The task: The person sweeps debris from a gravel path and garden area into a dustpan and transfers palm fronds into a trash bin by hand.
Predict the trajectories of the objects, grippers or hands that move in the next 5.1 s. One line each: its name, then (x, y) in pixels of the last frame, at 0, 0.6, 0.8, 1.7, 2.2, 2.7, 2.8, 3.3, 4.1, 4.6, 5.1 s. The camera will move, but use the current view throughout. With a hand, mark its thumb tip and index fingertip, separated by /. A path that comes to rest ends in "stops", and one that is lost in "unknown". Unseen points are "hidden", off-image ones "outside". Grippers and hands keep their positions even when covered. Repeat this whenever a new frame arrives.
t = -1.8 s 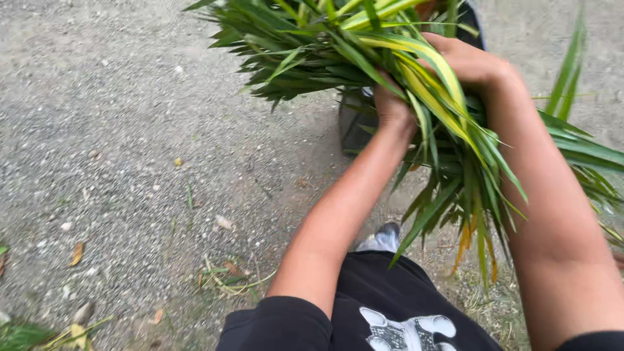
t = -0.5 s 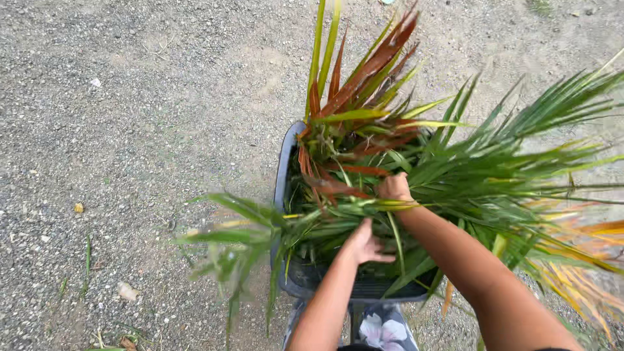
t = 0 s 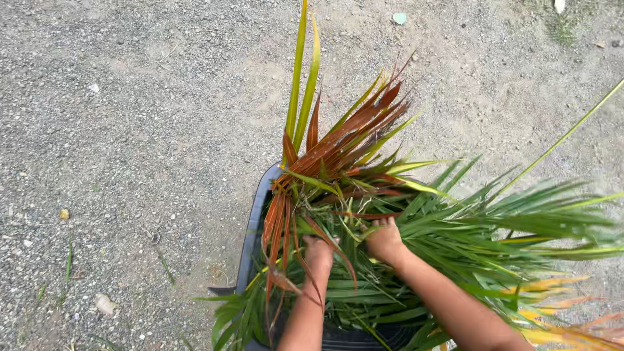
bundle of green and yellow-striped leaves: (380, 253) (368, 266) (369, 251) (337, 263) stops
left hand: (332, 236)/(318, 232) (322, 250)/(310, 246) (321, 258)/(309, 254) outside/(151, 349) outside outside outside outside outside outside outside
right hand: (368, 243)/(368, 233) (357, 249)/(354, 236) (358, 246)/(353, 232) (260, 295)/(265, 285) outside outside outside outside outside outside outside

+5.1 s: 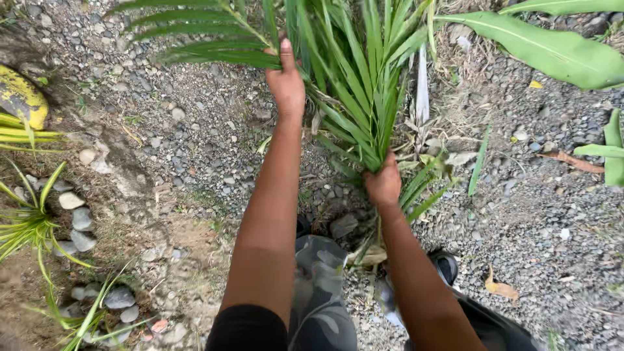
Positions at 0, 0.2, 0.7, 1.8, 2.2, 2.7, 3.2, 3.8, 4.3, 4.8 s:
bundle of green palm fronds: (351, 73) (378, 75) outside outside outside outside outside outside outside outside
right hand: (367, 171)/(394, 146) (402, 172)/(409, 159) outside outside outside outside outside outside outside outside

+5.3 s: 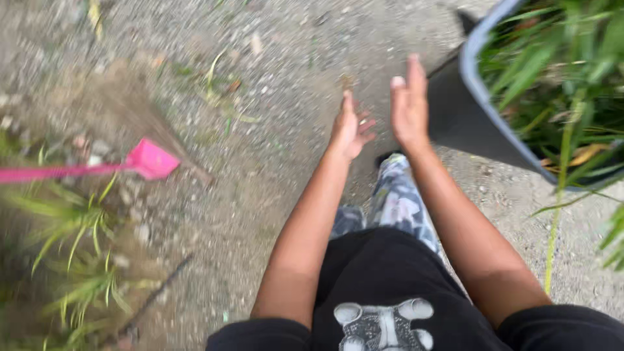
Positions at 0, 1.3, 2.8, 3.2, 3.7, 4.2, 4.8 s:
bundle of green palm fronds: (561, 73) (561, 73) (526, 104) (568, 57) hidden hidden hidden
left hand: (356, 92)/(366, 94) (548, 91)/(612, 31) (499, 67)/(495, 48) (504, 71)/(508, 50) (204, 166)/(230, 155) (178, 174)/(182, 172) (28, 164)/(13, 169)
right hand: (405, 87)/(417, 71) (530, 112)/(589, 109) (475, 107)/(497, 94) (522, 88)/(542, 79) (230, 172)/(233, 164) (186, 161)/(179, 163) (187, 160)/(193, 158)

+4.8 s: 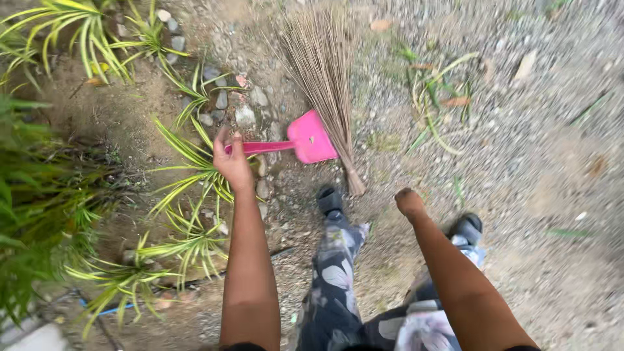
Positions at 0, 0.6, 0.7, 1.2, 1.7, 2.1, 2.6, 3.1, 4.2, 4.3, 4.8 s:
pink long-handled dustpan: (304, 139) (302, 141) (305, 142) (310, 134) (322, 131) (351, 123) (351, 117) (370, 97) (369, 66) (368, 46) (360, 38)
brown stick broom: (327, 88) (326, 101) (329, 105) (424, 156) (427, 184) (426, 165) (457, 128) outside outside outside outside
left hand: (241, 137)/(218, 133) (268, 143)/(272, 145) (275, 145)/(269, 150) (270, 137)/(260, 132) (283, 155)/(275, 143) (328, 145)/(322, 131) (370, 113)/(361, 101) (380, 81)/(372, 72) (399, 11)/outside outside outside
right hand: (392, 192)/(395, 188) (340, 175)/(355, 166) (341, 178)/(358, 167) (398, 246)/(413, 232) (389, 220)/(382, 223) (403, 172)/(393, 174) (444, 135)/(427, 144) (621, 285)/(602, 280) (621, 200)/(622, 186) (561, 164)/(559, 160) (510, 140)/(515, 123)

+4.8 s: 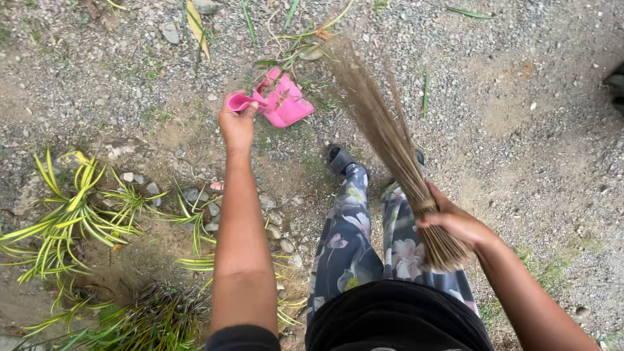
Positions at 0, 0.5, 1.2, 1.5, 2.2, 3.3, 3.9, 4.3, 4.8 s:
pink long-handled dustpan: (279, 101) (261, 101) (259, 102) (248, 111) (241, 126) (238, 131) (238, 141) (237, 150) (230, 140)
brown stick broom: (390, 151) (399, 176) (337, 143) (334, 178) (326, 85) (244, 17) (224, 76) (317, 31) (310, 105)
left hand: (257, 104)/(246, 93) (243, 119)/(232, 111) (245, 117)/(233, 110) (237, 139)/(226, 132) (234, 149)/(224, 148) (247, 148)/(240, 154) (251, 154)/(244, 162) (258, 160)/(246, 167) (257, 162)/(244, 156)
right hand: (413, 219)/(418, 176) (423, 248)/(431, 206) (337, 198)/(344, 182) (363, 235)/(372, 201) (343, 163)/(367, 120) (302, 58)/(272, 11) (279, 71)/(251, 56) (411, 3)/outside (369, 127)/(364, 84)

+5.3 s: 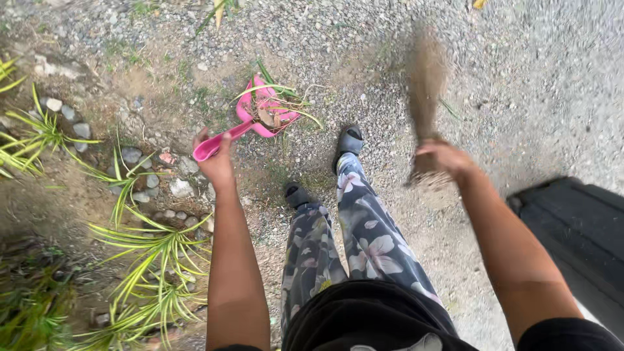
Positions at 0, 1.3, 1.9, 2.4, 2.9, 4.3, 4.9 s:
pink long-handled dustpan: (261, 111) (268, 106) (254, 108) (238, 116) (235, 145) outside outside
brown stick broom: (425, 98) (394, 133) (426, 102) (358, 122) (304, 200) outside outside
left hand: (232, 138)/(211, 131) (232, 129)/(221, 126) (234, 139)/(223, 138) (232, 136)/(221, 136) (252, 171)/(243, 165) outside outside
right hand: (417, 160)/(420, 142) (439, 200)/(428, 163) (470, 158)/(466, 108) (391, 186)/(391, 135) (334, 267)/(342, 219) outside outside

